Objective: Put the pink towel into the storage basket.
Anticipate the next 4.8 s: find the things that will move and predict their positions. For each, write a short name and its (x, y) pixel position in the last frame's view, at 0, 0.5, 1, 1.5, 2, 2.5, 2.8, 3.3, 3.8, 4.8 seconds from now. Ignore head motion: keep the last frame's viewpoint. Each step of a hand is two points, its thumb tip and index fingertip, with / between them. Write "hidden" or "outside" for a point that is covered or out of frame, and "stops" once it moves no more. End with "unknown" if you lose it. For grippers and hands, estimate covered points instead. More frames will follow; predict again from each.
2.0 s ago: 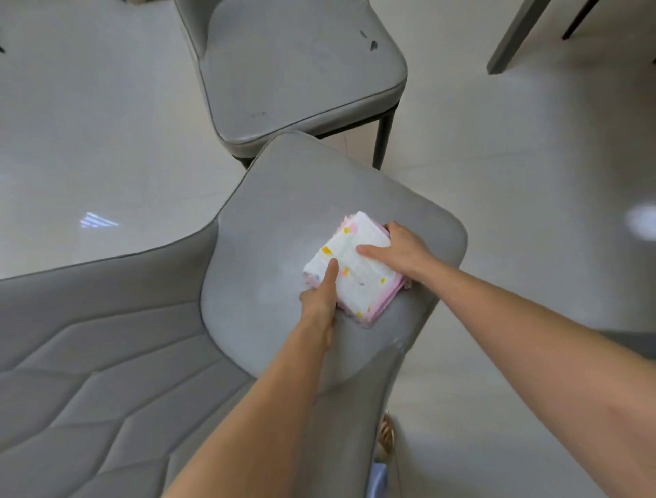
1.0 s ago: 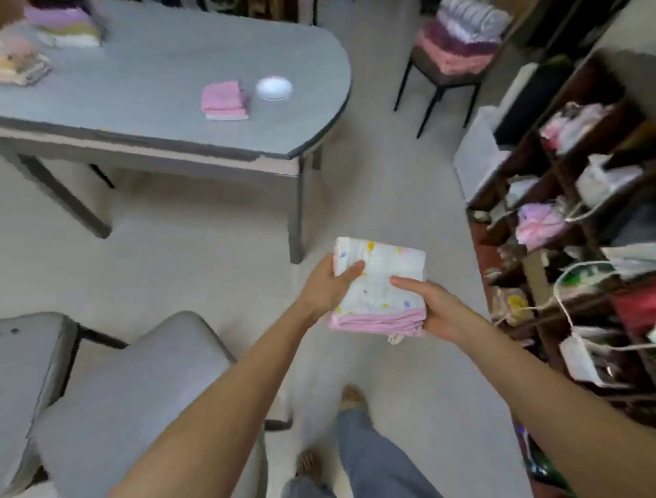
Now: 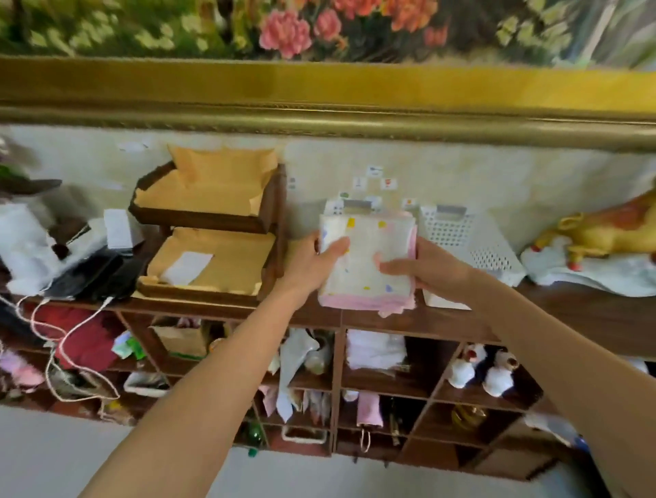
white dotted and pink folded towels: (367, 260) (378, 182) (354, 218) (350, 229) (359, 232) (365, 228) stops
left hand: (350, 239)/(341, 241) (355, 222)/(353, 211) (360, 244)/(367, 230) (356, 243)/(366, 231) (354, 230)/(354, 220) (341, 213)/(338, 216) (182, 224)/(187, 220) outside unknown
right hand: (377, 273)/(371, 249) (392, 180)/(397, 167) (372, 203)/(355, 195) (363, 237)/(357, 231) (362, 235)/(355, 223) (361, 209)/(356, 207) (219, 205)/(220, 211) outside outside unknown

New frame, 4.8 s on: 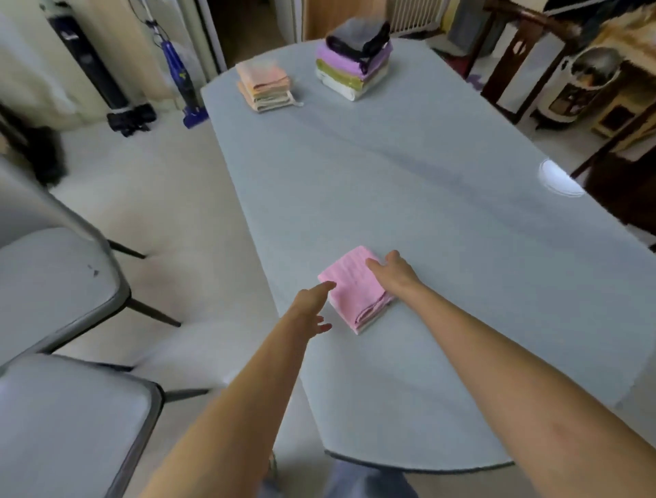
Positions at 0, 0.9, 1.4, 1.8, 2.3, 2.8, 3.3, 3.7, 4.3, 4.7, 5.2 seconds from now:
pink folded towel: (358, 287) (428, 285) outside hidden hidden hidden hidden hidden hidden hidden hidden
left hand: (337, 286)/(321, 296) (432, 257)/(420, 269) outside unknown
right hand: (367, 258)/(389, 261) (432, 291)/(420, 290) outside unknown

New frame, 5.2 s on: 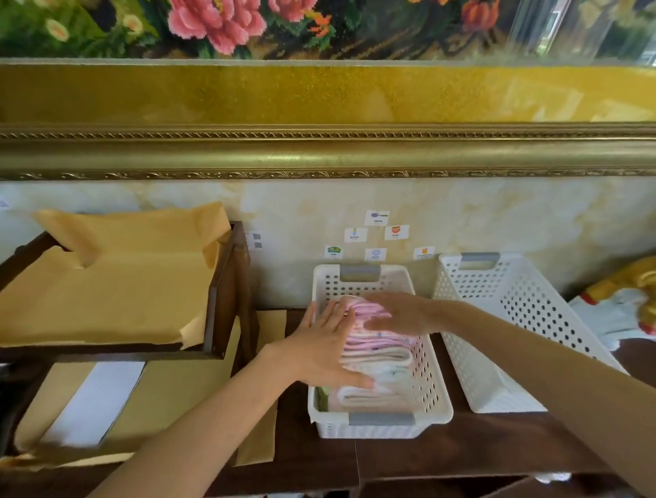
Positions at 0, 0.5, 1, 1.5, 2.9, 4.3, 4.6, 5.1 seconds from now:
pink folded towel: (366, 312) (360, 299) stops
left hand: (371, 379)/(354, 306) (369, 370)/(356, 304) outside/(95, 488) unknown
right hand: (362, 322)/(362, 295) (364, 335)/(368, 290) (109, 443)/(137, 441) unknown

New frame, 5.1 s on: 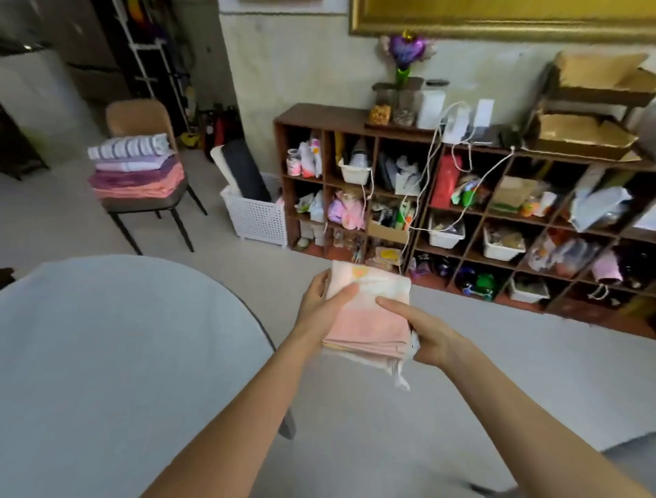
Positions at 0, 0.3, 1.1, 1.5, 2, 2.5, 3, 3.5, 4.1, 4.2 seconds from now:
peach and cream folded towels: (369, 313) (478, 274) outside outside outside outside outside outside stops
left hand: (356, 289)/(343, 276) (485, 243)/(472, 248) outside outside outside outside outside outside outside outside
right hand: (378, 305)/(365, 310) (497, 258)/(487, 260) outside outside outside outside outside outside outside outside

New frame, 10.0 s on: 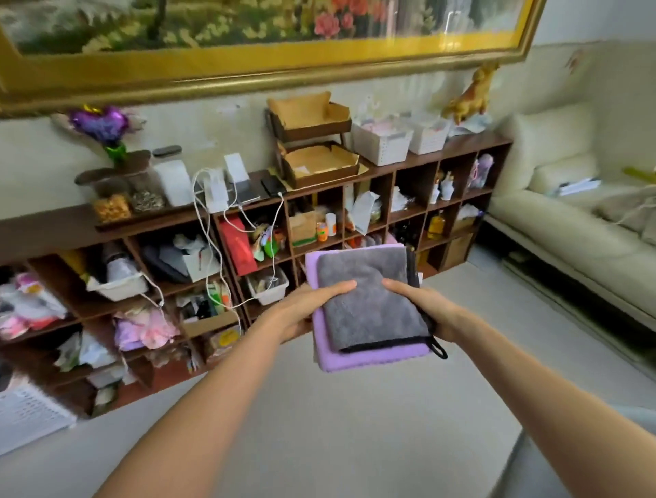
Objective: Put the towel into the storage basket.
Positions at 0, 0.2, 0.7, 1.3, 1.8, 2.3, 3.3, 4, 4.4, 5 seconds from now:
gray, purple, green and white towel stack: (369, 305) (400, 251) (468, 149) (455, 88) (426, 91) (423, 102) (420, 104) (421, 110) stops
left hand: (360, 285)/(350, 289) (395, 212)/(385, 225) (472, 117)/(465, 119) (458, 71)/(447, 63) (435, 83)/(422, 74) (431, 97)/(413, 85) (425, 89)/(421, 89) (429, 104)/(427, 75) (426, 106)/(420, 82) (424, 107)/(419, 85)
right hand: (381, 283)/(378, 293) (414, 226)/(412, 235) (485, 132)/(479, 137) (470, 86)/(468, 75) (442, 91)/(439, 81) (438, 86)/(433, 85) (435, 95)/(431, 92) (431, 106)/(429, 99) (440, 100)/(441, 94) (433, 113)/(429, 112)

